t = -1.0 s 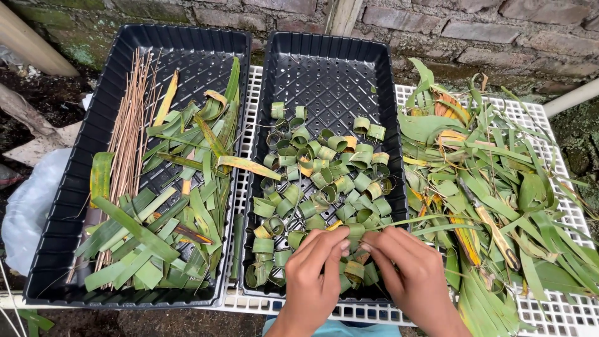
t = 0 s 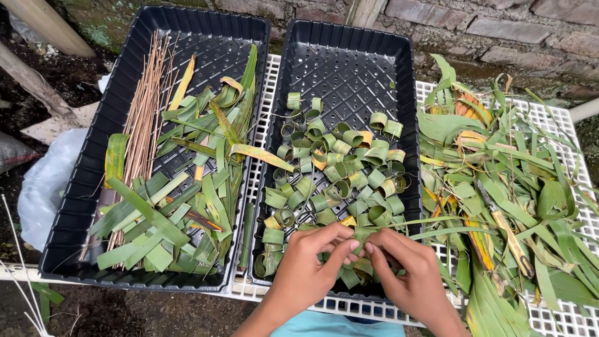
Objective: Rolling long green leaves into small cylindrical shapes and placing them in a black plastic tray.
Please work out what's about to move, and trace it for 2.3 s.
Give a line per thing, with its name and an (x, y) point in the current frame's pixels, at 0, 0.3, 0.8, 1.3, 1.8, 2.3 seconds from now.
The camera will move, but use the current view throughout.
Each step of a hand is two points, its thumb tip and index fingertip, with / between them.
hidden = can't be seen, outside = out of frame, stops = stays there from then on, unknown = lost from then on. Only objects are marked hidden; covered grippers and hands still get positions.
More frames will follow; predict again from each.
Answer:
small rolled green leaf: (361, 237) (360, 236) (328, 230) hidden hidden hidden
long thin green leaf strip: (426, 221) (429, 221) (414, 225) hidden hidden hidden
left hand: (357, 243)/(356, 250) (360, 250)/(357, 256) (329, 237)/(330, 239) (313, 237)/(323, 225) (162, 313)/(176, 300) (113, 332)/(117, 318)
right hand: (369, 247)/(367, 256) (367, 242)/(371, 253) (453, 231)/(460, 240) (383, 199)/(404, 187) (239, 272)/(230, 258) (117, 235)/(126, 233)

